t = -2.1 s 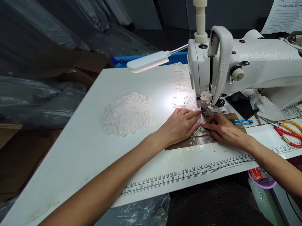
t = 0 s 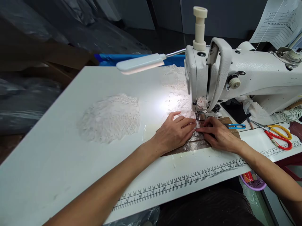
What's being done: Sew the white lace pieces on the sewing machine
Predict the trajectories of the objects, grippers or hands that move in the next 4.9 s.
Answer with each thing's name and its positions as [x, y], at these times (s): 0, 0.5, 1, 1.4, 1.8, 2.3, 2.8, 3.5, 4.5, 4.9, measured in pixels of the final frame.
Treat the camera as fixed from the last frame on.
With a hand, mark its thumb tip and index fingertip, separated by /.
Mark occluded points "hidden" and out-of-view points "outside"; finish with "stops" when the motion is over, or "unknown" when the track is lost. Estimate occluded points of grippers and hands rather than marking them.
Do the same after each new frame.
white lace piece: [189, 115] [186, 112] [186, 110] [185, 108] [183, 107] [185, 110] [185, 109] [183, 110] [180, 105] [181, 104]
blue thread snips: [236, 126] [236, 126] [236, 126] [236, 126] [236, 126] [236, 126] [236, 126] [229, 124] [197, 119] [197, 119]
left hand: [194, 127]/[197, 126] [193, 124]/[197, 123] [195, 121]/[196, 118] [193, 121]/[194, 119] [193, 119]/[194, 120] [194, 124]/[196, 124] [195, 124]/[196, 126] [193, 123]/[197, 123] [191, 121]/[191, 111] [193, 120]/[192, 110]
right hand: [204, 133]/[194, 132] [204, 131]/[193, 128] [204, 128]/[196, 126] [209, 124]/[203, 125] [207, 126]/[202, 127] [202, 133]/[194, 128] [208, 127]/[200, 127] [228, 126]/[227, 130] [197, 120]/[202, 118] [198, 119]/[202, 118]

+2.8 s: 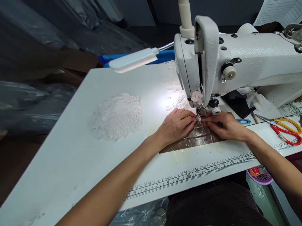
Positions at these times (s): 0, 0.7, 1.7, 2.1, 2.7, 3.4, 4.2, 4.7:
white lace piece: [185, 105] [183, 106] [180, 101] [181, 101] [186, 113] [182, 106] [185, 103] [185, 103]
blue thread snips: [242, 121] [232, 120] [198, 114] [198, 114] [218, 115] [232, 117] stops
left hand: [195, 119]/[196, 122] [194, 119]/[198, 119] [191, 117]/[191, 107] [194, 115]/[192, 106] [194, 129]/[194, 121] [194, 120]/[196, 122] [194, 118]/[197, 120] [194, 118]/[196, 121]
right hand: [208, 123]/[200, 122] [230, 121]/[229, 125] [198, 116]/[203, 113] [198, 115]/[203, 113] [216, 117]/[220, 118] [209, 120]/[203, 120] [207, 124]/[198, 121] [208, 119]/[201, 118]

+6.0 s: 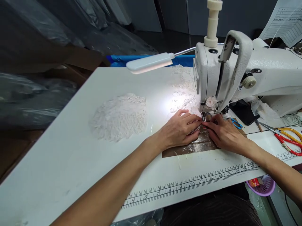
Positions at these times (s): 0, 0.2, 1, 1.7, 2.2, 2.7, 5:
left hand: [199, 129]/[201, 125] [199, 129]/[202, 123] [197, 125]/[202, 119] unknown
right hand: [208, 130]/[202, 123] [208, 130]/[203, 124] [217, 120]/[213, 119] [217, 123]/[213, 122] [219, 123]/[211, 121] [215, 121]/[211, 116] [235, 161]/[221, 164]

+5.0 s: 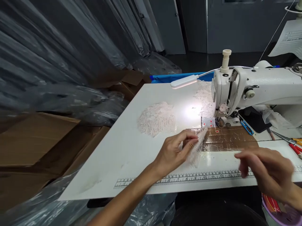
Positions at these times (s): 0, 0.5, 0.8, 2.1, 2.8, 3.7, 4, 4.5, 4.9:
white lace piece: [196, 146] [208, 153] [202, 135] [208, 136] [205, 135] [208, 134] stops
left hand: [195, 139]/[196, 139] [204, 133]/[208, 128] [198, 117]/[200, 113] [208, 134]/[210, 128] [212, 137]/[214, 137] [212, 135]/[215, 135] [211, 134]/[214, 135] [213, 136]/[215, 135] [212, 132]/[212, 131]
right hand: [239, 152]/[228, 155] [214, 149]/[214, 155] [213, 126]/[220, 132] [219, 134]/[219, 134] [222, 132]/[216, 132] [221, 133]/[214, 128] [225, 129]/[219, 127] [221, 138]/[214, 135] [222, 140]/[213, 136]

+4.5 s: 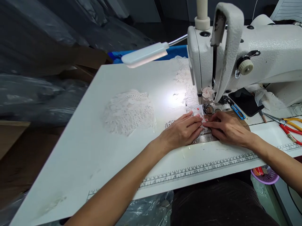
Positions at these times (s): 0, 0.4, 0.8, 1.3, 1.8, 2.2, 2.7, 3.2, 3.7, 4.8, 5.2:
white lace piece: [193, 124] [194, 124] [194, 123] [195, 118] [196, 115] [197, 115] [195, 112] [195, 109] [195, 108] [193, 106] [196, 111]
left hand: [201, 127]/[204, 126] [199, 123]/[200, 121] [200, 125]/[202, 118] [198, 120]/[204, 113] [198, 119]/[204, 115] [199, 121]/[205, 115] [199, 121]/[205, 114] [199, 120]/[205, 114] [201, 120]/[203, 119] [201, 114]/[203, 111] [197, 109]/[198, 110]
right hand: [211, 127]/[202, 125] [212, 129]/[202, 126] [212, 130]/[203, 126] [212, 127]/[204, 125] [211, 127]/[203, 125] [212, 128]/[203, 125] [212, 129]/[203, 125] [211, 127]/[201, 123] [212, 125]/[201, 122] [212, 121]/[204, 116] [217, 117]/[211, 115]

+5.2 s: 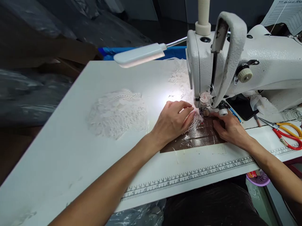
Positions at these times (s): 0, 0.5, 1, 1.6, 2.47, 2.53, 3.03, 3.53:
white lace piece: [193, 114] [189, 107] [188, 107] [188, 109] [189, 109] [188, 108] [188, 105] [186, 103]
left hand: [194, 113]/[195, 114] [199, 120]/[200, 120] [199, 117]/[199, 119] [200, 123]/[199, 122] [199, 125]/[199, 124] [199, 125]/[199, 125] [198, 124]/[199, 120] [198, 123]/[198, 117]
right hand: [214, 121]/[208, 119] [212, 121]/[208, 122] [212, 121]/[207, 120] [214, 121]/[205, 119] [207, 127]/[199, 122] [208, 127]/[199, 122] [207, 125]/[201, 120] [213, 112]/[214, 121]

